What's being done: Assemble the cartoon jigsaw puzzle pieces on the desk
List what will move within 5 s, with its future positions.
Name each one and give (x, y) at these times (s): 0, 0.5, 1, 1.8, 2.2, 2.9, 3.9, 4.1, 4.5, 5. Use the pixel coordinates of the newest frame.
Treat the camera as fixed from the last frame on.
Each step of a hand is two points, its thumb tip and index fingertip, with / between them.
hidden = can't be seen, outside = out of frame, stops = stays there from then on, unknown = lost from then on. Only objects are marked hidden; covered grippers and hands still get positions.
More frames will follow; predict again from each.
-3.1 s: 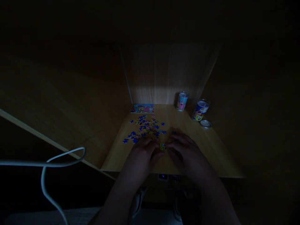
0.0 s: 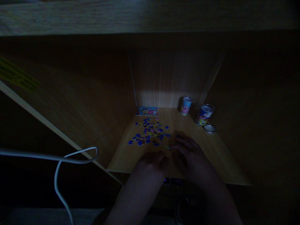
left hand: (157, 166)/(166, 169) (144, 161)/(151, 163) (163, 151)/(162, 140) (161, 149)/(155, 136) (159, 148)/(155, 137) (153, 144)/(154, 141) (164, 157)/(168, 159) (162, 156)/(163, 156) (166, 157)/(166, 155) (165, 154)/(166, 153)

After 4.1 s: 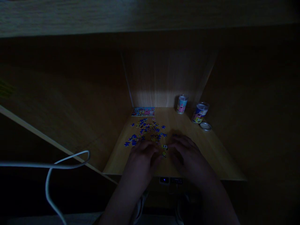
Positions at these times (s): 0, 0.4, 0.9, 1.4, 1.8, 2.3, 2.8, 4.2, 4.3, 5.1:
left hand: (158, 156)/(159, 156) (163, 157)/(163, 155) (161, 155)/(162, 153) (162, 154)/(163, 154) (160, 154)/(164, 154) (127, 151)/(139, 140) (144, 152)/(154, 141) (153, 153)/(155, 151) stops

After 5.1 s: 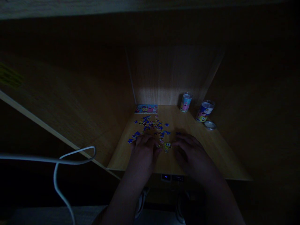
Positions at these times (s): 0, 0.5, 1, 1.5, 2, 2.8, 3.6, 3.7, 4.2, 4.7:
yellow puzzle piece: (159, 146) (167, 147) (176, 148) stops
left hand: (158, 150)/(158, 148) (168, 155)/(177, 148) (170, 151)/(175, 147) (167, 155)/(176, 155) (167, 159)/(177, 157) stops
right hand: (177, 151)/(172, 147) (175, 151)/(172, 148) (180, 147)/(178, 149) (179, 147)/(176, 148) (179, 147)/(175, 149) (185, 141)/(180, 142) (188, 145)/(182, 147) (187, 146)/(181, 149) stops

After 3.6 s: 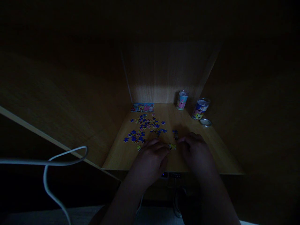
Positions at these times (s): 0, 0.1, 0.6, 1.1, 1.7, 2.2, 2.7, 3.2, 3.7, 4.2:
left hand: (164, 155)/(172, 155) (164, 155)/(173, 155) (165, 155)/(172, 156) (164, 155)/(172, 156) (158, 149)/(168, 148) (162, 153)/(171, 156) (134, 129)/(136, 122) (131, 128)/(136, 125) (132, 130)/(135, 131) (133, 131)/(134, 132)

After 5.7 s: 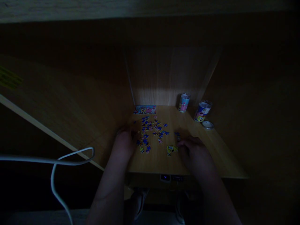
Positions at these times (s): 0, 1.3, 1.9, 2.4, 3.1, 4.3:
left hand: (135, 134)/(137, 134) (162, 148)/(170, 152) (164, 150)/(172, 157) stops
right hand: (182, 145)/(178, 149) (176, 152)/(176, 149) (178, 156)/(176, 152) (176, 156)/(175, 152) (180, 151)/(177, 150) (182, 148)/(178, 148)

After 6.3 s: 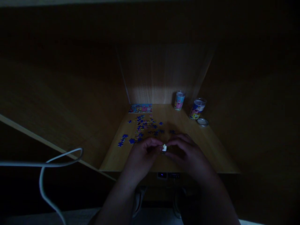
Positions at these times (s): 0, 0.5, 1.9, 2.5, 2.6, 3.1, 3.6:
yellow puzzle piece: (165, 148) (175, 146) (171, 152) stops
left hand: (162, 147)/(164, 148) (164, 151)/(169, 153) (135, 135)/(138, 135) (126, 139)/(133, 133) (128, 140)/(135, 133) (135, 136)/(138, 134) (143, 141)/(146, 131)
right hand: (167, 152)/(166, 148) (177, 150)/(177, 148) (189, 141)/(184, 138) (188, 142)/(183, 139) (188, 142)/(183, 139) (186, 141)/(182, 139) (185, 141)/(182, 139)

